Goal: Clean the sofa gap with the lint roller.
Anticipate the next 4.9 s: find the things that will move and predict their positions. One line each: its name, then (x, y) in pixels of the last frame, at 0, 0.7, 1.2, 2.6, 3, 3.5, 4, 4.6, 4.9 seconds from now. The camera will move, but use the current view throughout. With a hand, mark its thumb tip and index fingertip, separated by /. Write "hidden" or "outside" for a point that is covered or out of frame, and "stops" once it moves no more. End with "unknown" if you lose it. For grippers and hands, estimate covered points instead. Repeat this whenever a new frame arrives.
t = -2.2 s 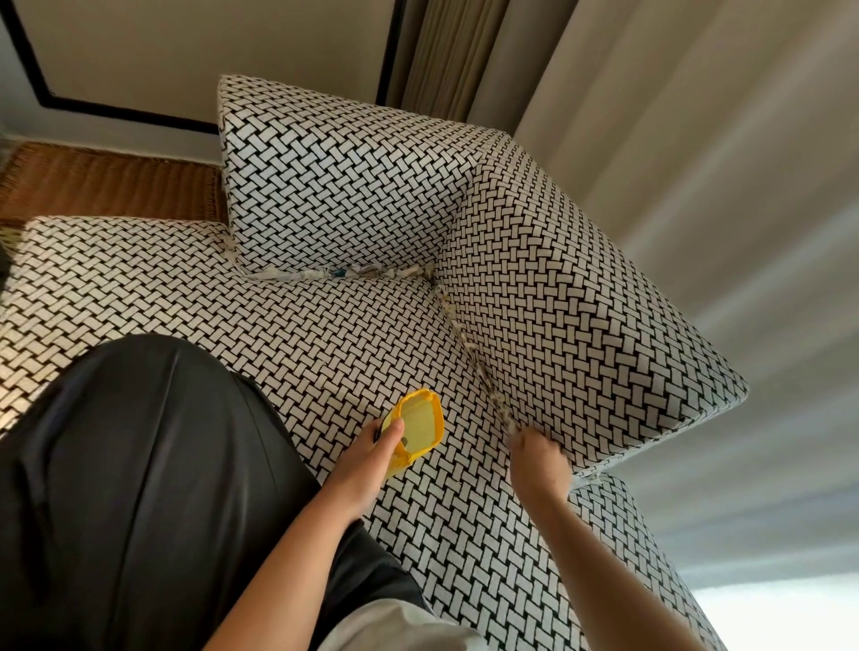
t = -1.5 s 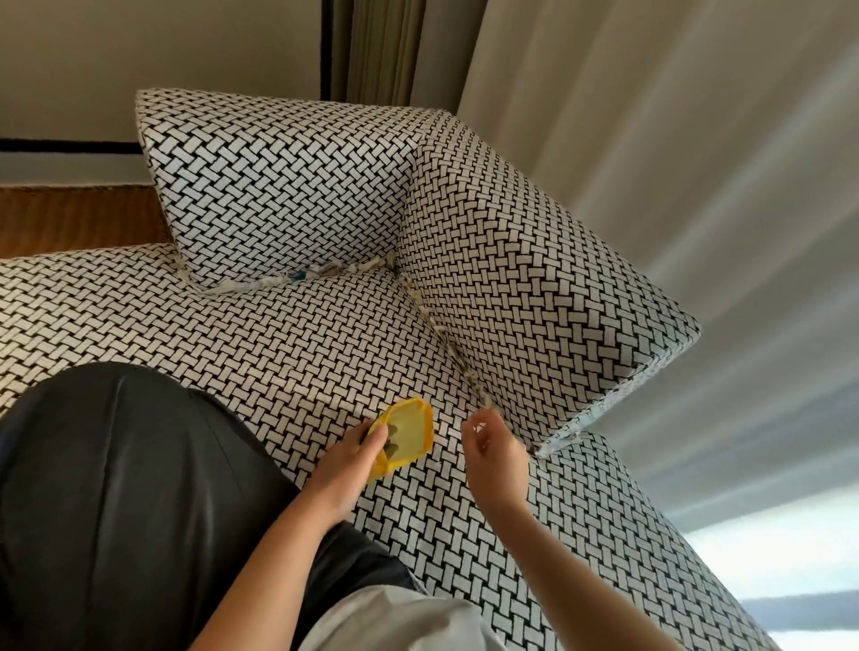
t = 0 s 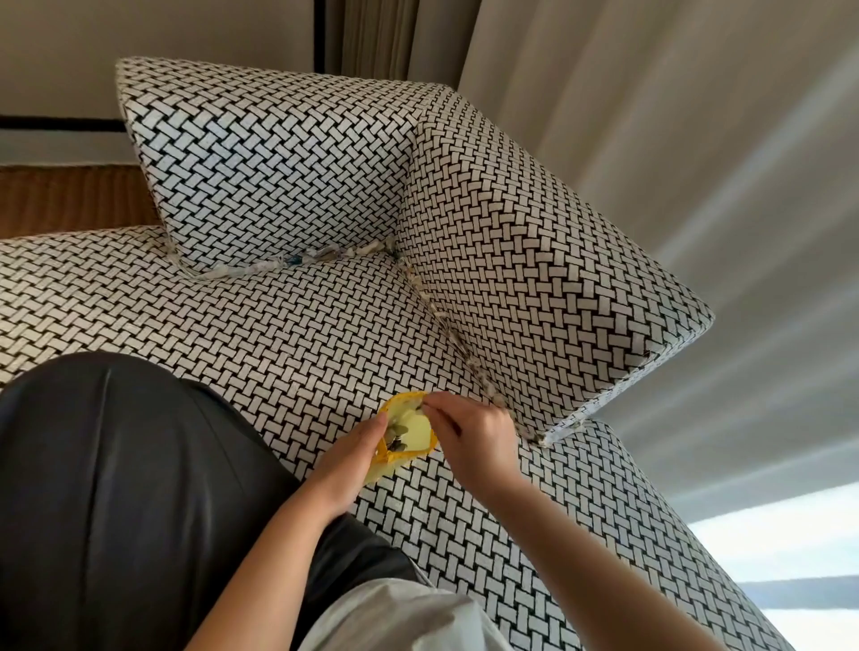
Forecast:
left hand: (390, 405)/(412, 424) (385, 412)/(395, 417) (389, 405)/(395, 417) (400, 422)/(407, 431) (396, 420)/(404, 430) stops
right hand: (431, 401)/(422, 409) (509, 428)/(511, 416) (519, 415)/(516, 420) (536, 452)/(539, 429) (548, 452)/(553, 448) (542, 461)/(540, 444) (534, 441)/(543, 439) (532, 439)/(535, 436) (539, 434)/(538, 444)

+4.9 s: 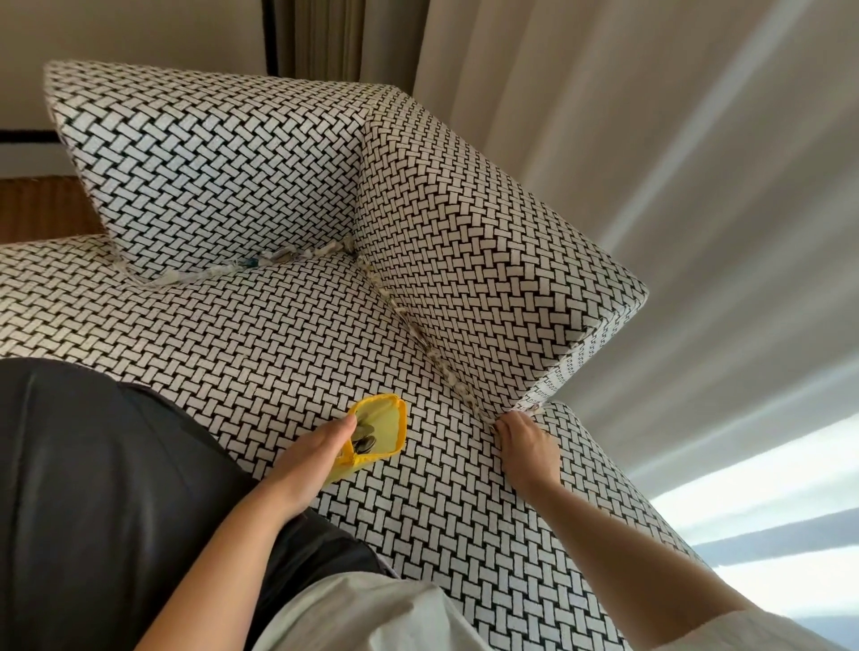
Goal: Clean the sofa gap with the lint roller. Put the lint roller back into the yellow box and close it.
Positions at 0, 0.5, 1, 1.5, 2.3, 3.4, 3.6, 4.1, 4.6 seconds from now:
yellow zip pouch: (372, 434) (352, 424) (331, 409) (293, 382) (291, 385) (294, 379) (305, 377) (267, 367) (245, 297)
left hand: (354, 411)/(359, 417) (341, 401)/(363, 420) (305, 382)/(340, 405) (251, 376)/(289, 369) (282, 373)/(295, 387) (263, 366)/(274, 371) (262, 368)/(276, 372) (232, 352)/(248, 353) (176, 254)/(209, 266)
right hand: (500, 419)/(500, 429) (389, 397)/(377, 424) (351, 373)/(348, 388) (299, 390)/(306, 393) (255, 363)/(246, 353) (303, 335)/(293, 338) (345, 326)/(340, 328) (324, 326)/(300, 367) (300, 262)/(260, 297)

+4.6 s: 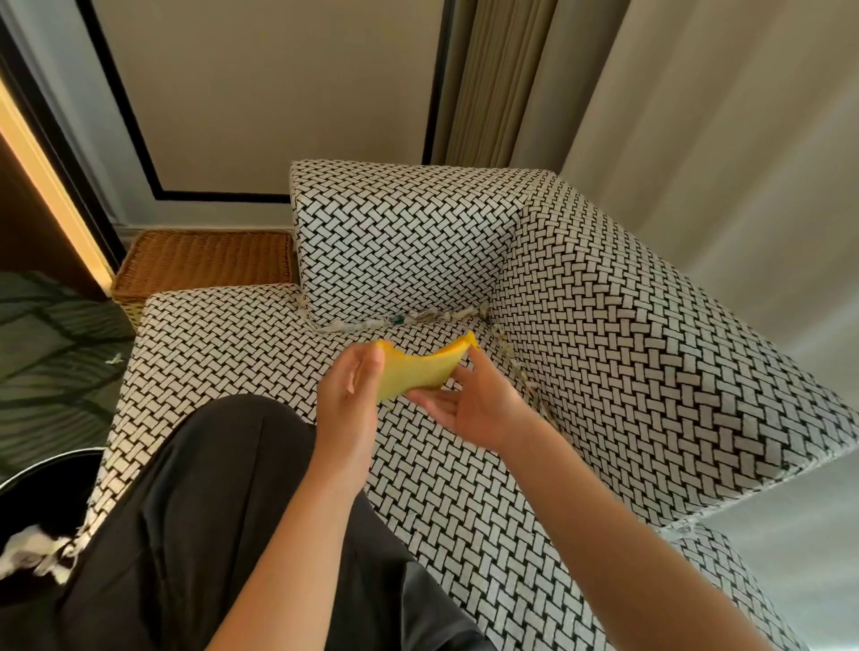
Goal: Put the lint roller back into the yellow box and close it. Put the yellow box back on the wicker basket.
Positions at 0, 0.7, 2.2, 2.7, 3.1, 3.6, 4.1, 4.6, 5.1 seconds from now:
yellow zip pouch: (419, 370) (242, 303) (231, 286) (227, 263) (227, 264) (222, 270) stops
left hand: (385, 336)/(404, 346) (182, 279)/(190, 278) (188, 280)/(190, 277) (194, 259)/(193, 258) (191, 267)/(192, 263) (203, 258)/(205, 271) (210, 304)/(195, 287) (218, 349)/(215, 343) (306, 366)/(296, 354)
right hand: (464, 340)/(421, 366) (247, 295)/(247, 283) (232, 267)/(239, 263) (230, 250)/(237, 253) (239, 266)/(235, 262) (231, 267)/(232, 266) (226, 301)/(232, 280) (257, 362)/(260, 330) (337, 370)/(348, 348)

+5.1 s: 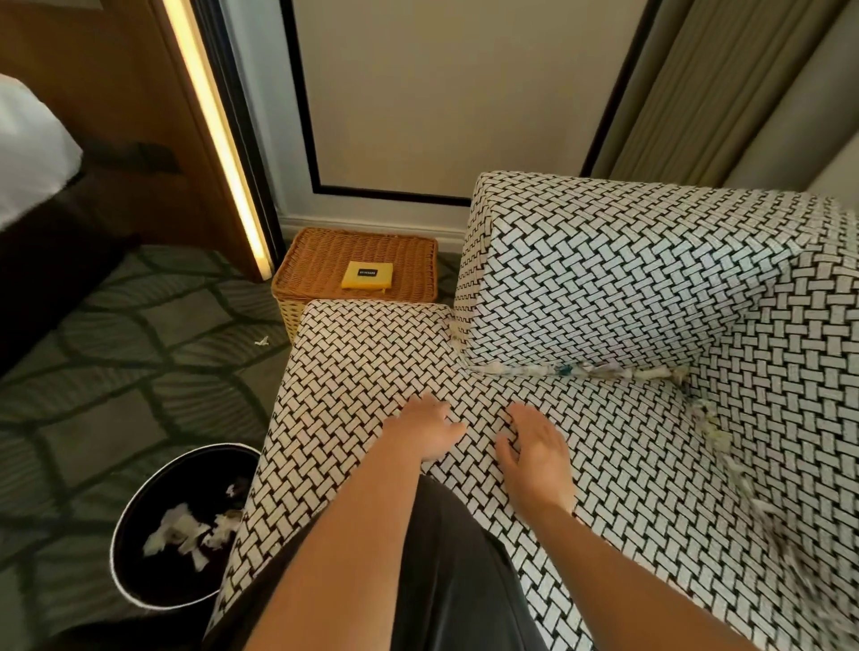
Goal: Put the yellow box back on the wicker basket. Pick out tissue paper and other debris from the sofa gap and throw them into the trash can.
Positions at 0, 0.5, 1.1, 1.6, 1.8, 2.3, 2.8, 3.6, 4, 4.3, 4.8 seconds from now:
thin twisted tissue strip: hidden (455, 335) (456, 332) (450, 354) (447, 371) (354, 423) (138, 514) hidden hidden hidden hidden
flat white tissue scrap: (491, 368) (491, 368) (493, 366) (480, 366) (477, 377) (400, 412) (196, 472) hidden hidden hidden hidden
left hand: (463, 422)/(447, 398) (451, 369)/(445, 342) (454, 347)/(450, 341) (447, 348)/(448, 356) (442, 362)/(442, 369) (332, 409)/(351, 426) (94, 490)/(109, 496) (156, 537)/(155, 557) (235, 448)/(241, 462) (354, 406)/(352, 428) (453, 408)/(444, 392)
right hand: (497, 431)/(509, 403) (498, 378)/(516, 362) (491, 359)/(501, 368) (496, 357)/(495, 369) (491, 371)/(491, 377) (421, 403)/(418, 424) (208, 450)/(232, 478) (196, 503)/(204, 515) (273, 432)/(274, 441) (399, 406)/(401, 427) (488, 393)/(514, 377)

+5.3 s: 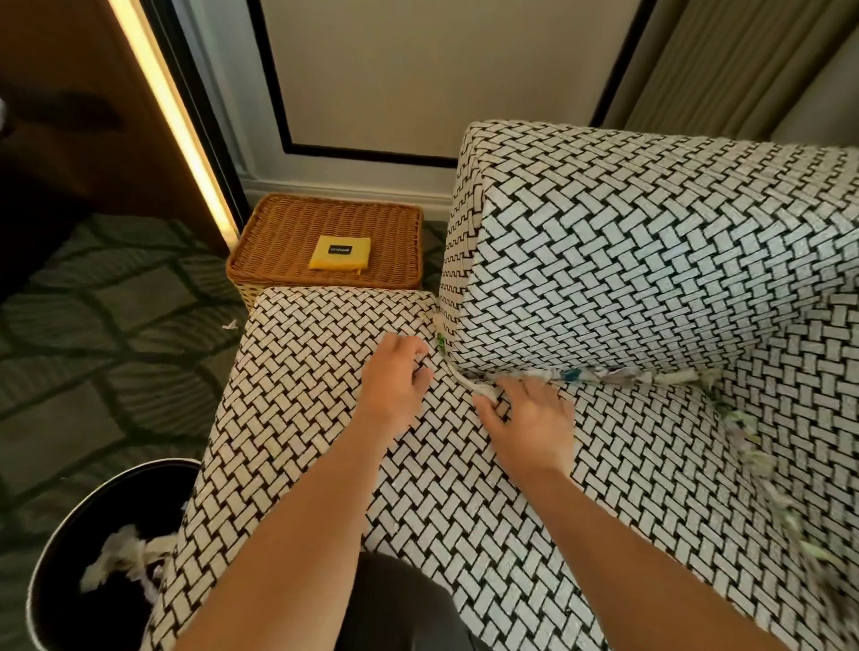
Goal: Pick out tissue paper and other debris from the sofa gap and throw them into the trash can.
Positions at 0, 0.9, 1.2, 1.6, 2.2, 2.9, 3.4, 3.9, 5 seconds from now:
white and green paper scraps: (455, 372) (459, 369) (458, 370) (457, 370) (402, 368) (387, 371) (289, 438) (78, 557) (103, 587)
left hand: (430, 363)/(429, 345) (441, 331)/(440, 313) (440, 326)/(441, 310) (438, 328)/(440, 319) (375, 360)/(373, 356) (384, 356)/(371, 359) (269, 428)/(286, 447) (58, 565)/(36, 591) (69, 559)/(85, 567)
right hand: (478, 393)/(499, 375) (476, 374)/(476, 379) (476, 374)/(476, 381) (477, 375)/(479, 382) (471, 367)/(474, 382) (408, 378)/(406, 368) (284, 442)/(292, 440) (89, 568)/(116, 580) (101, 535)/(102, 535)

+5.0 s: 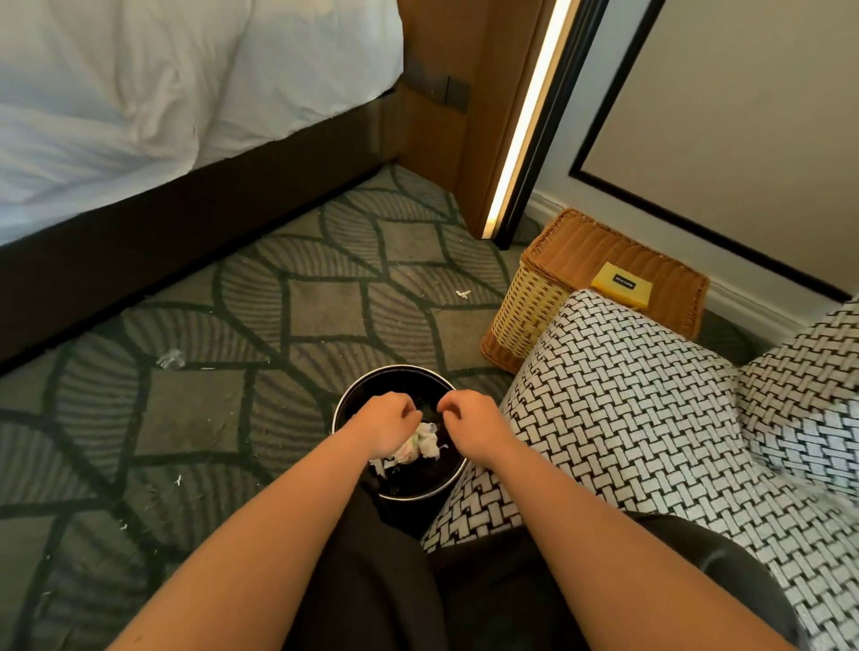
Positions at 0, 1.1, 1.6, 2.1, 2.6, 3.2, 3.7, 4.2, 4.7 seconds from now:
crumpled white tissue: hidden (788, 485) (788, 485) (788, 485) (797, 489) (798, 486) (801, 495) (746, 526) (545, 425)
small white tissue piece: hidden (828, 505) (828, 505) (828, 505) (828, 504) (827, 497) (813, 513) (770, 549) (623, 428)
left hand: (418, 409)/(413, 419) (802, 543)/(773, 509) (808, 505)/(790, 464) (808, 484)/(767, 478) (809, 475)/(785, 479) (816, 472)/(801, 487) (831, 506)/(823, 493) (763, 526)/(751, 504) (542, 415)/(544, 420)
right hand: (448, 406)/(437, 406) outside outside (856, 502)/outside outside/(851, 520) outside/(856, 509) (847, 526)/(840, 507) (805, 573)/(798, 550) (656, 430)/(640, 422)

